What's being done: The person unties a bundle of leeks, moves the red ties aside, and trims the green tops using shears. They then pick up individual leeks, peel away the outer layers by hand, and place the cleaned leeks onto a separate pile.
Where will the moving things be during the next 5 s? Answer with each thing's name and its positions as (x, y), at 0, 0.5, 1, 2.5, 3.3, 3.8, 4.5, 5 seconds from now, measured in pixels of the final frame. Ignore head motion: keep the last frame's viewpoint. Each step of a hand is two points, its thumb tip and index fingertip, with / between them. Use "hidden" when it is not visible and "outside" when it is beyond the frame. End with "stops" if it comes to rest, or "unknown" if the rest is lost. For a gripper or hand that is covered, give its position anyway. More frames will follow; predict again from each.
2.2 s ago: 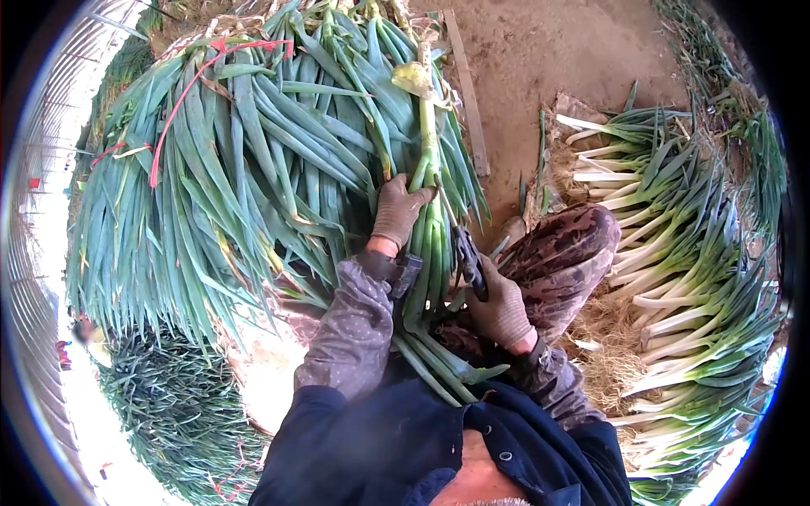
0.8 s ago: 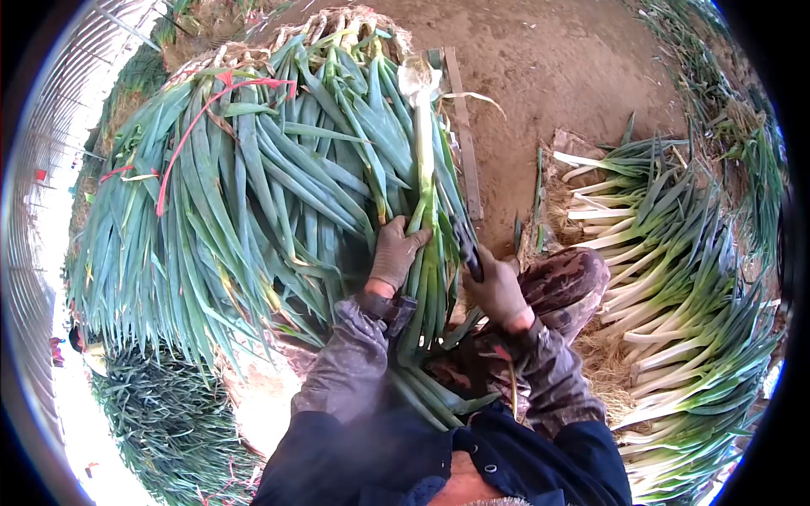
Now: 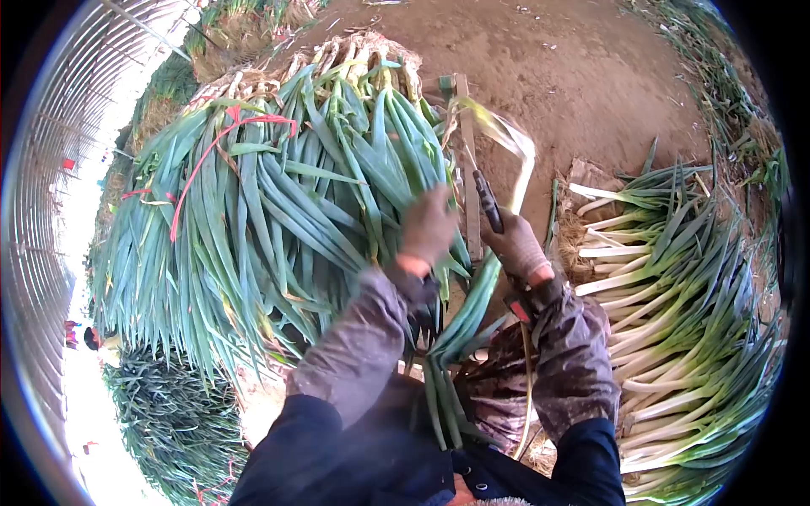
black air gun with thin metal nozzle: (487, 202) (477, 196) (453, 299) (465, 216) (473, 232) (481, 207) (472, 225) (473, 327)
leek with long white stalk: (496, 253) (480, 261) stops
leek with ragged brownish skin: hidden (387, 92) (424, 251) (424, 273) (437, 262) (495, 246) stops
thin leek with dry skin: hidden hidden hidden hidden hidden hidden (419, 152) (438, 236)
left hand: (458, 207)/(448, 192) (390, 112)/(371, 87) (429, 303)/(407, 264) (433, 310)/(416, 275) (441, 295)/(427, 265) (445, 202)/(441, 183) (424, 199)/(418, 168) (445, 289)/(431, 249)
right hand: (485, 230)/(492, 226) (478, 229)/(480, 210) (450, 329)/(461, 300) (462, 245)/(473, 239) (472, 259)/(485, 252) (486, 237)/(491, 224) (475, 258)/(481, 242) (468, 355)/(482, 335)

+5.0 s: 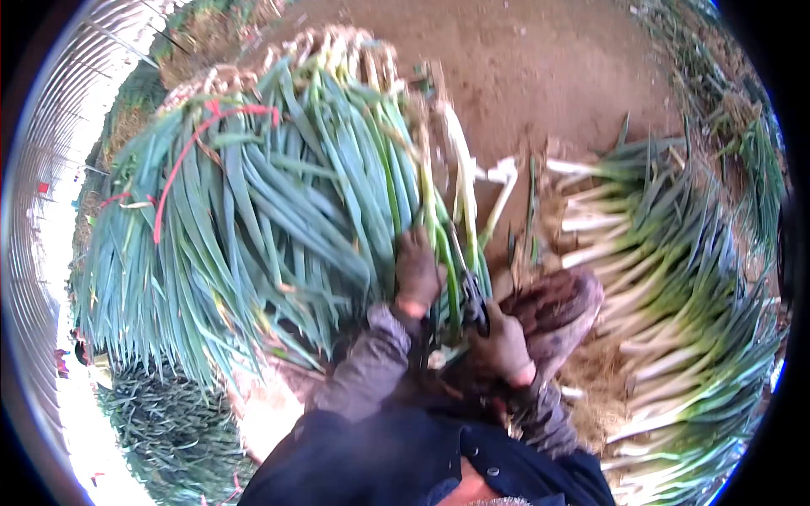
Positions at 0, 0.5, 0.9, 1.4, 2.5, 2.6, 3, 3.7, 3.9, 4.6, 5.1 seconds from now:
black air gun with thin metal nozzle: (472, 300) (459, 288) (451, 238) (443, 179) (463, 215) (466, 212) (466, 257) (456, 251) (453, 226) (454, 142) (474, 238)
thin leek with dry skin: (429, 213) (429, 224) (428, 214) (429, 209) (469, 220) (469, 220) (469, 220) (469, 220) (469, 220) hidden hidden
leek with bushy roots and dry leaf: hidden hidden hidden hidden (386, 136) (385, 136) (437, 181) (434, 174) (435, 169) (438, 178) (448, 199)
left hand: (438, 266)/(422, 227) (436, 267)/(415, 231) (440, 262)/(414, 230) (443, 256)/(416, 230) (407, 162)/(381, 142) (400, 159)/(379, 143) (438, 241)/(430, 231) (433, 213)/(420, 200) (434, 209)/(418, 197) (441, 211)/(422, 203) (450, 219)/(433, 213)
right hand: (470, 327)/(481, 307) (462, 315)/(470, 301) (454, 264)/(463, 251) (445, 203)/(454, 197) (467, 243)/(471, 228) (471, 241)/(473, 224) (467, 283)/(474, 265) (458, 279)/(469, 264) (455, 252)/(464, 238) (453, 164)/(463, 163) (476, 264)/(481, 249)

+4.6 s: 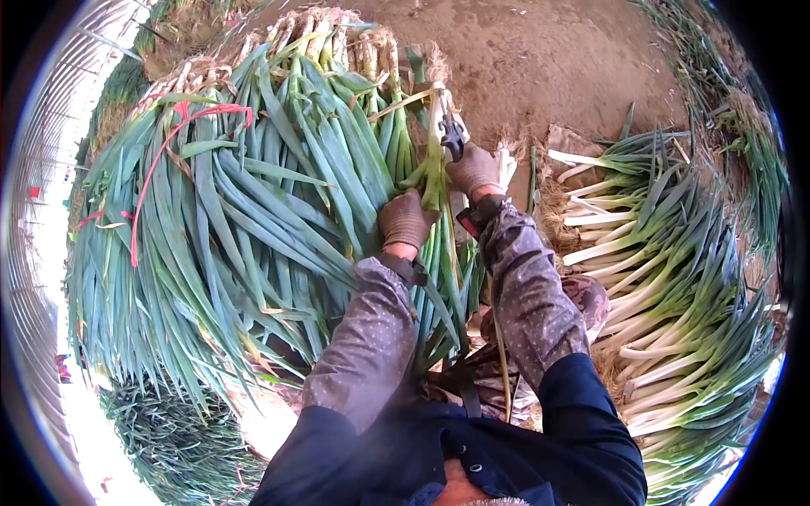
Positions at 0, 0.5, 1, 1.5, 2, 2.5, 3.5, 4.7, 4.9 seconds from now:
black air gun with thin metal nozzle: (452, 137) (474, 248) (464, 188) (457, 194) (466, 259) (456, 258) (439, 148) (450, 228) (447, 232)
leek with bushy roots and dry leaf: (434, 177) (446, 200) (464, 186) stops
slender leek with pale loose leaf: hidden hidden hidden (398, 126) (422, 185) (422, 193) (422, 189) hidden hidden
left hand: (438, 214)/(417, 205) (448, 223)/(429, 217) (438, 190)/(433, 184) (421, 154)/(401, 132) (436, 238)/(414, 218) (437, 248)/(417, 231) (437, 249)/(418, 232) (348, 154)/(326, 136) (354, 175)/(346, 163)
right hand: (452, 161)/(462, 159) (476, 276)/(482, 259) (463, 210)/(476, 208) (465, 225)/(471, 214) (471, 287)/(478, 271) (463, 288)/(472, 272) (439, 172)/(451, 168) (453, 265)/(457, 245) (450, 271)/(450, 247)

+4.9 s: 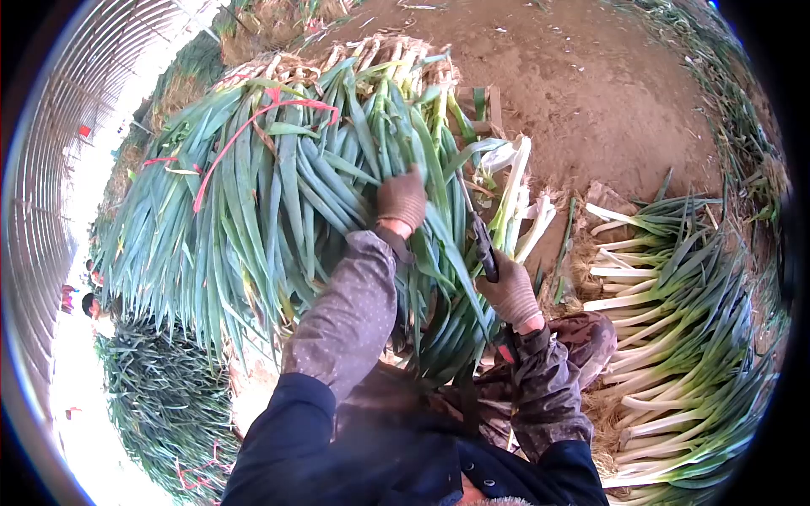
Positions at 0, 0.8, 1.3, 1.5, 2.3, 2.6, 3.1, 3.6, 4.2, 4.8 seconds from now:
black air gun with thin metal nozzle: (485, 247) (484, 279) (469, 292) (469, 311) (454, 313) (463, 270) (466, 204) (484, 232) (458, 300) (442, 360)
leek with straight pale stalk: hidden (373, 97) (431, 203) (436, 228) (441, 232) (442, 229) (442, 230) (455, 232) (438, 233) (438, 233)
leek with crooked stalk and light green neck: hidden hidden (374, 150) (374, 150) (374, 150) (374, 150) (374, 150) (374, 150) (379, 198) (402, 260)
left hand: (414, 186)/(409, 175) (389, 116)/(377, 98) (428, 245)/(418, 220) (433, 274)/(418, 252) (427, 248)/(421, 247) (429, 249)/(421, 247) (427, 251)/(421, 245) (452, 255)/(439, 239) (394, 228)/(373, 215) (415, 309)/(395, 284)
right hand: (481, 280)/(485, 261) (479, 312)/(484, 285) (466, 328)/(475, 296) (462, 344)/(476, 318) (454, 340)/(465, 323) (462, 294)/(472, 283) (466, 226)/(476, 222) (478, 262)/(487, 252) (453, 328)/(463, 309) (440, 386)/(450, 358)

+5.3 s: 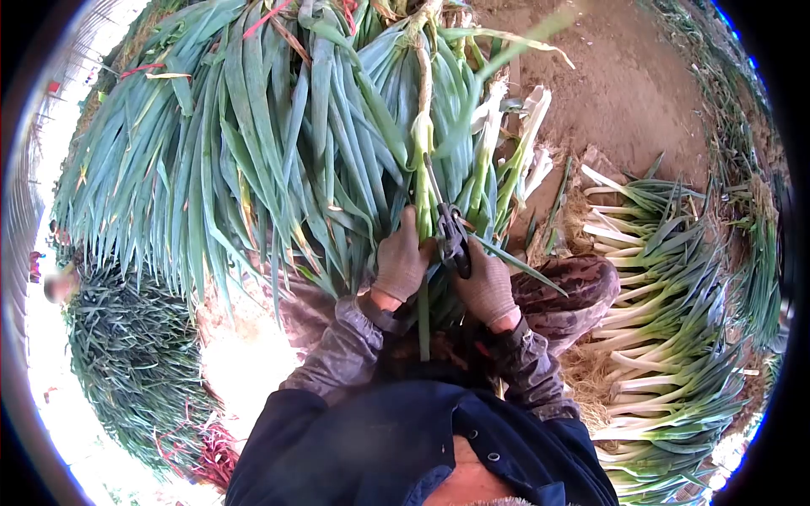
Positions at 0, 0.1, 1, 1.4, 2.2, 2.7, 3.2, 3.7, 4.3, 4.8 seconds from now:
black air gun with thin metal nozzle: (453, 238) (453, 224) (453, 140) (481, 222) (482, 183) (478, 184) (483, 199) (460, 254) (458, 175) (451, 100)
leek with crooked stalk and light green neck: (423, 177) (422, 175) (425, 176) (458, 208) (497, 139) stops
thick leek with broad leaves: hidden hidden hidden hidden (399, 53) (402, 31) (442, 94) (440, 149) stops
left hand: (433, 240)/(414, 212) (434, 237)/(415, 211) (432, 240)/(412, 209) (460, 260)/(450, 228) (391, 74)/(391, 66) (395, 43)/(384, 33) (431, 149)/(411, 127) (439, 189)/(421, 174) stops
right hand: (454, 264)/(464, 240) (454, 250)/(466, 224) (454, 166)/(463, 154) (484, 249)/(494, 226) (497, 207)/(501, 191) (498, 204)/(504, 186) (491, 223)/(502, 199) (470, 281)/(482, 249) (462, 199)/(475, 193) (457, 124)/(467, 115)

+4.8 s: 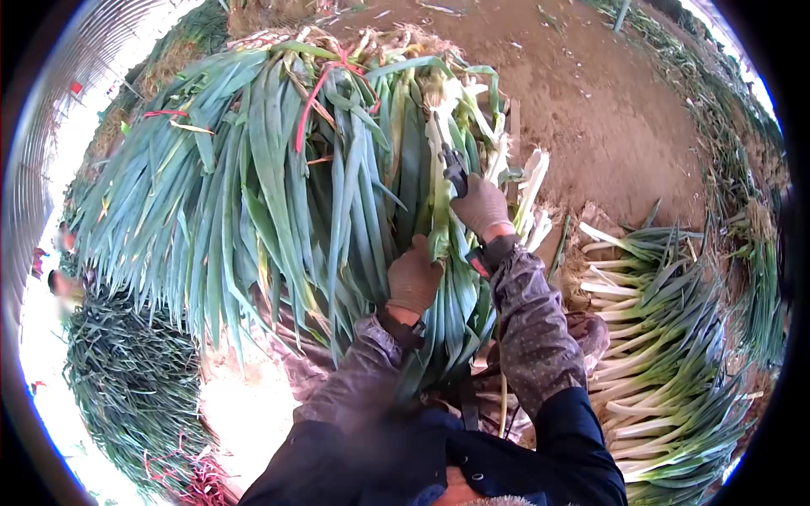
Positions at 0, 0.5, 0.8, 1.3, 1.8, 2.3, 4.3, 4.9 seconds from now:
black air gun with thin metal nozzle: (454, 171) (478, 273) (495, 328) (479, 381) stops
thick leek with broad leaves: (439, 228) (438, 224) (440, 224) (422, 183) (553, 251) (587, 256) (728, 260) (670, 385)
left hand: (437, 262)/(422, 249) (439, 262)/(420, 242) (437, 259)/(418, 237) (412, 212)/(392, 188) (485, 249)/(453, 198) outside (684, 217)/(717, 174) (487, 270)/(498, 240)
right hand: (458, 199)/(468, 189) (478, 305)/(485, 292) (482, 360)/(500, 326) (508, 379)/(516, 361) (542, 201)/(535, 207) (566, 212)/(558, 213) (754, 307)/(765, 299) (638, 384)/(649, 391)

